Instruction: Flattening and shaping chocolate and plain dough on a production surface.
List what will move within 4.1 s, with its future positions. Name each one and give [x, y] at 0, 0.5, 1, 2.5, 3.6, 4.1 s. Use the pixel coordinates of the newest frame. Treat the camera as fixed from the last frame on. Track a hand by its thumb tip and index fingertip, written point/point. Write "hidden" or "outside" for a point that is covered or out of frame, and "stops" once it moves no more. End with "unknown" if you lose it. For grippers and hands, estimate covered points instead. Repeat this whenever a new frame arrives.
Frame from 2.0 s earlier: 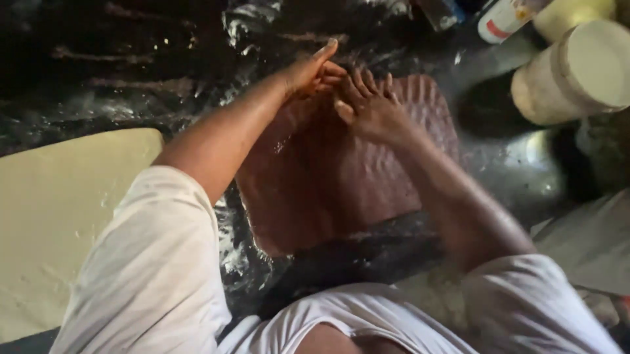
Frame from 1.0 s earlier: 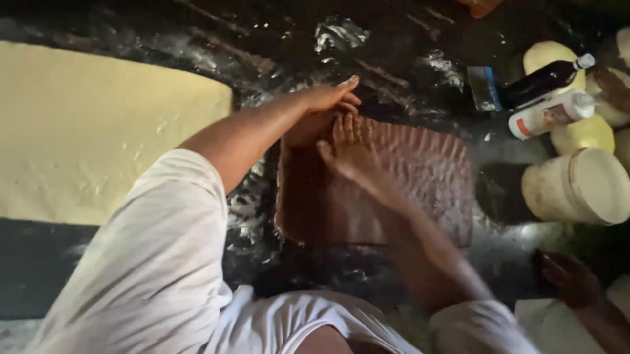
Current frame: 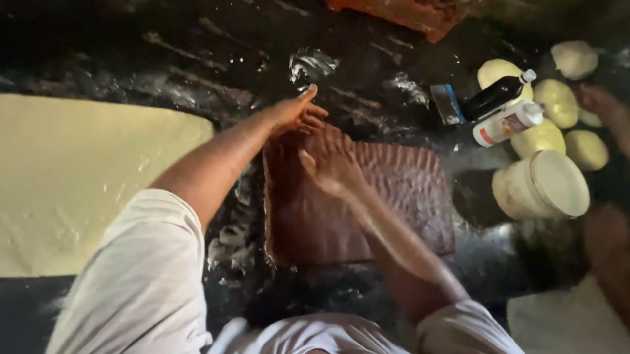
brown chocolate dough slab: [356, 200] [348, 205] [336, 213] [347, 195] [327, 177] [341, 170]
left hand: [317, 87]/[328, 116] [350, 99]/[353, 125] [369, 105]/[367, 133] [423, 189]/[428, 153] [431, 241]/[425, 202] [439, 209]/[431, 173]
right hand: [299, 156]/[308, 138] [343, 157]/[351, 145] [366, 165]/[377, 148] [454, 167]/[438, 143] [454, 192]/[429, 177] [460, 192]/[439, 173]

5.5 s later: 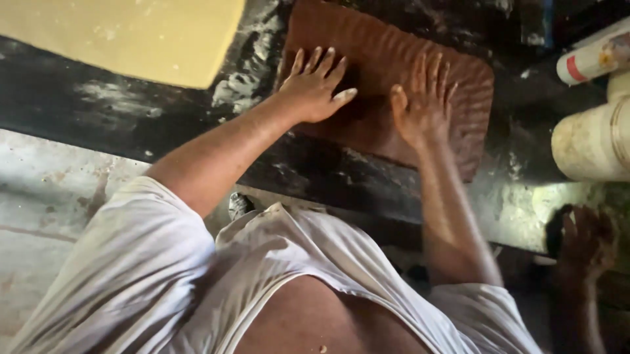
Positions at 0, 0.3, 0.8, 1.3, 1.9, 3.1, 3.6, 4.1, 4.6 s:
brown chocolate dough slab: [384, 90] [388, 92] [365, 92] [369, 102] [375, 93] [389, 97] [374, 112] [363, 109] [368, 117]
left hand: [349, 96]/[341, 55] [344, 109]/[342, 69] [264, 59]/[274, 35] [269, 64]/[272, 39] [272, 59]/[280, 34] [323, 58]/[318, 22] [382, 74]/[386, 47] [384, 88]/[389, 51] [406, 74]/[400, 45]
right hand: [388, 97]/[411, 68] [371, 96]/[393, 69] outside [296, 18]/outside [286, 70]/[301, 36] [361, 44]/[385, 22] [392, 59]/[402, 39] [400, 70]/[414, 53] [471, 93]/[467, 78]

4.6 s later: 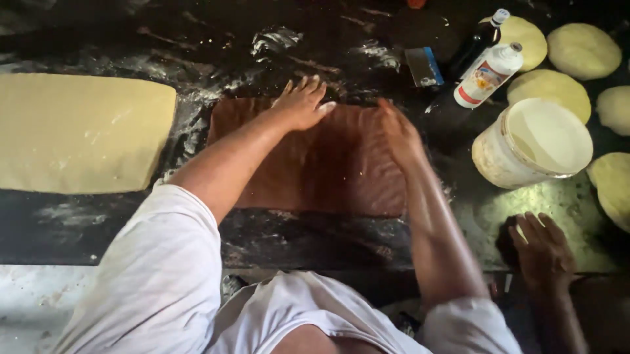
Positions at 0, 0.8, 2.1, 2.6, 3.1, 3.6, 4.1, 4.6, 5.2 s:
blue-handled metal dough scraper: [423, 67] [423, 67] [423, 67] [423, 41] [257, 38] [255, 78] [325, 99] [383, 86] [427, 102]
left hand: [331, 113]/[323, 91] [380, 129]/[368, 101] [343, 140]/[329, 110] [326, 137]/[312, 108] [305, 144]/[288, 109] [274, 132]/[248, 102] [323, 141]/[302, 108] [362, 156]/[351, 121] [367, 156]/[358, 120]
right hand: [385, 115]/[382, 103] [436, 203]/[435, 188] [426, 72]/[416, 72] [396, 49]/[409, 24] [264, 47]/[263, 39] [279, 78]/[275, 68] [343, 92]/[341, 85] [385, 99]/[387, 88] [419, 110]/[423, 107]

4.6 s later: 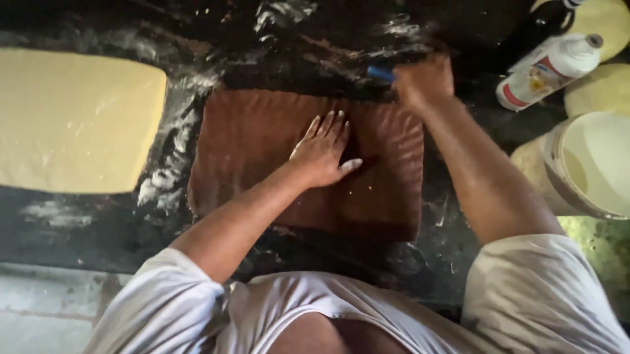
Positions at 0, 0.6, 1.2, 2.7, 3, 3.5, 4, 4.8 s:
brown chocolate dough slab: [307, 162] [296, 165] [308, 154] [327, 128] [328, 128] [330, 122] [331, 119] [305, 127]
blue-handled metal dough scraper: [384, 81] [437, 100] [427, 141] [371, 189] [327, 199] [288, 190] [226, 193] [176, 202]
left hand: [359, 163]/[347, 122] [365, 162]/[355, 121] [222, 148]/[205, 119] [191, 157]/[187, 134] [191, 157]/[178, 131] [189, 157]/[182, 132] [177, 160]/[179, 135] [108, 201]/[118, 166]
right hand: [386, 96]/[389, 82] [425, 108]/[429, 104] [430, 144]/[437, 148] [391, 191]/[394, 186] [347, 192]/[348, 189] [313, 190]/[324, 186] [264, 205]/[272, 192] [218, 203]/[231, 193]

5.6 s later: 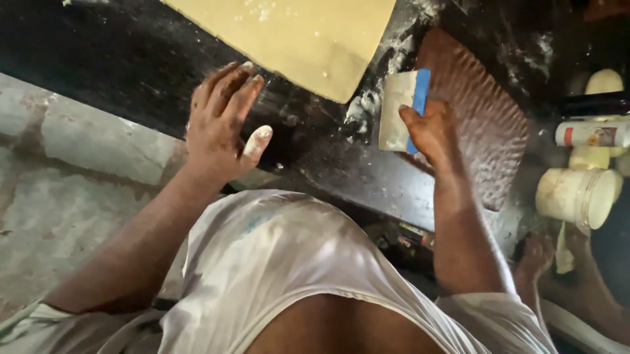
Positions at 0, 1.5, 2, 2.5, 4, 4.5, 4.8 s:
blue-handled metal dough scraper: [404, 110] outside [464, 46] [511, 86] [532, 175] [525, 192] [520, 201]
left hand: [270, 125]/[257, 79] [273, 127]/[255, 80] [275, 109]/[262, 66] [260, 91]/[260, 61] [167, 69]/[159, 56] unknown
right hand: [409, 108]/[413, 111] [503, 0]/outside [482, 61]/[488, 53] [517, 90]/[522, 82] [532, 172]/[537, 176] [525, 197]/[529, 200] [515, 204]/[523, 210]

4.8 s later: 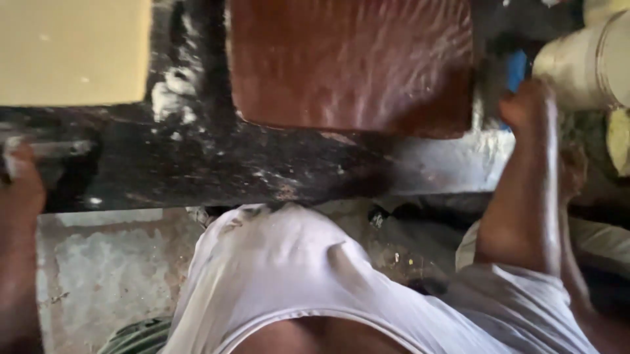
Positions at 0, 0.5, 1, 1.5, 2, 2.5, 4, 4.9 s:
blue-handled metal dough scraper: [504, 87] [498, 92] [509, 134] [443, 138] [408, 139] [372, 118] [277, 123] [355, 124]
left hand: [34, 157]/[15, 168] [71, 140]/[24, 112] [74, 149]/[48, 128] [67, 151]/[40, 127] [65, 148]/[38, 128] [55, 148]/[25, 127] [54, 155]/[17, 138] [51, 147]/[31, 130]
right hand: [495, 95]/[515, 96] [495, 96]/[507, 103] [502, 138]/[518, 136] [452, 134]/[454, 121] [427, 114]/[422, 116] [379, 128]/[380, 116] [281, 130]/[292, 117] [366, 129]/[366, 116]

